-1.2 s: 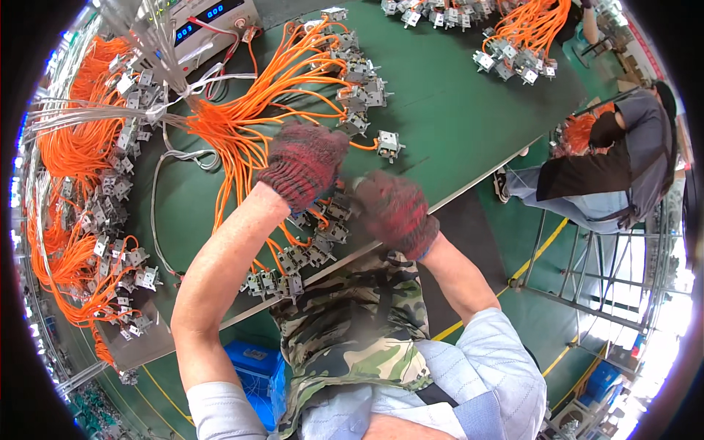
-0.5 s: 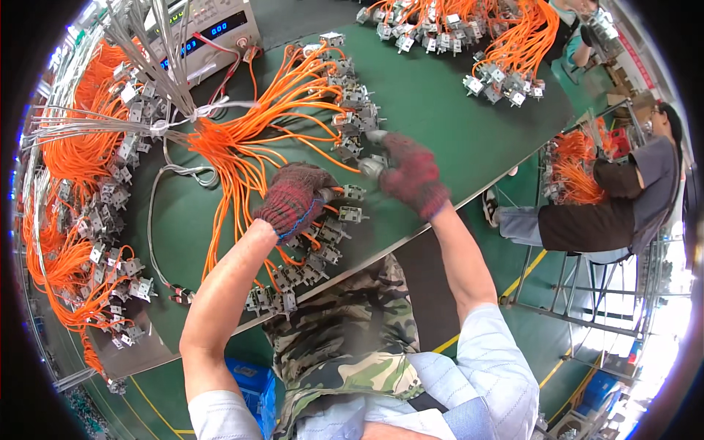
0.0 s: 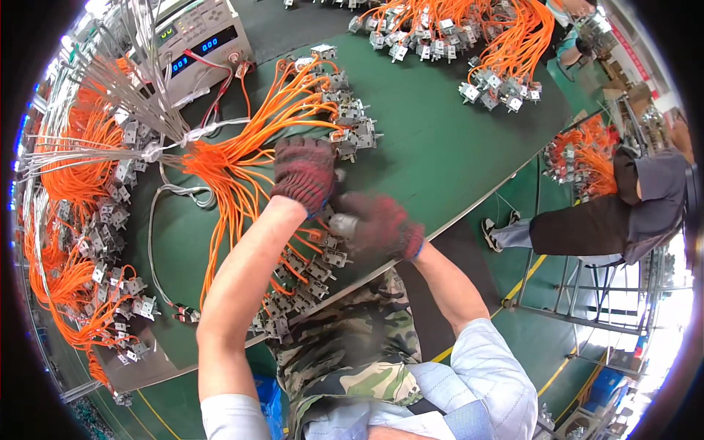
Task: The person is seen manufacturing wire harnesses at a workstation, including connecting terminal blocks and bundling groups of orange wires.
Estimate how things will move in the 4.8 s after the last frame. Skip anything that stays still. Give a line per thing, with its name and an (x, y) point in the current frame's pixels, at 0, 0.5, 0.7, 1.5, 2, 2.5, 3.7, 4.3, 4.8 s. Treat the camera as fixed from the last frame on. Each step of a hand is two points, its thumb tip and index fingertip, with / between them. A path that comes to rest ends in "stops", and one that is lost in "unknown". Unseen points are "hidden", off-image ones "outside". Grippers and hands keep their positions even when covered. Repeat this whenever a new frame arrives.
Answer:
tied bundle of orange wires with metal terminal blocks: (236, 176) (237, 172) (235, 175) (238, 171) (248, 182) (241, 177) (251, 180) (252, 175) (242, 177)
left hand: (333, 170)/(319, 156) (324, 181)/(321, 169) (318, 214)/(319, 209) (318, 121)/(318, 108) (324, 161)/(324, 156) (325, 155)/(323, 150) (321, 148)/(316, 144) (333, 160)/(323, 146) (337, 164)/(327, 139)
right hand: (335, 222)/(342, 194) (342, 158)/(340, 110) (343, 184)/(333, 141) (370, 128)/(371, 103) (368, 160)/(365, 147) (381, 194)/(363, 178) (379, 177)/(355, 160) (366, 188)/(356, 174) (385, 207)/(373, 175)

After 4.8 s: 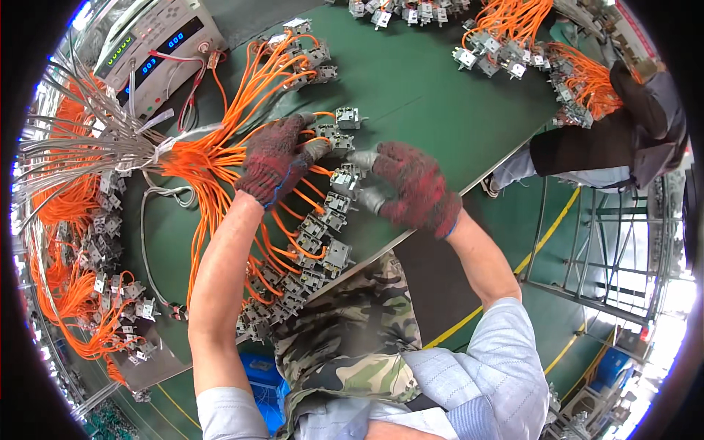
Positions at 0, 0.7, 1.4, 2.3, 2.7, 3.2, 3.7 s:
tied bundle of orange wires with metal terminal blocks: (220, 170) (220, 167) (218, 165) stops
left hand: (320, 147)/(308, 120) (323, 144)/(306, 104) (319, 144)/(314, 134) (297, 98)/(306, 85) (324, 108)/(319, 98) (310, 103)/(318, 83) (312, 106)/(313, 92)
right hand: (372, 192)/(355, 159) (342, 161)/(341, 137) (359, 95)/(361, 51) (336, 129)/(335, 116) (334, 143)/(340, 126) (334, 66)/(342, 36) (330, 58)/(327, 42)

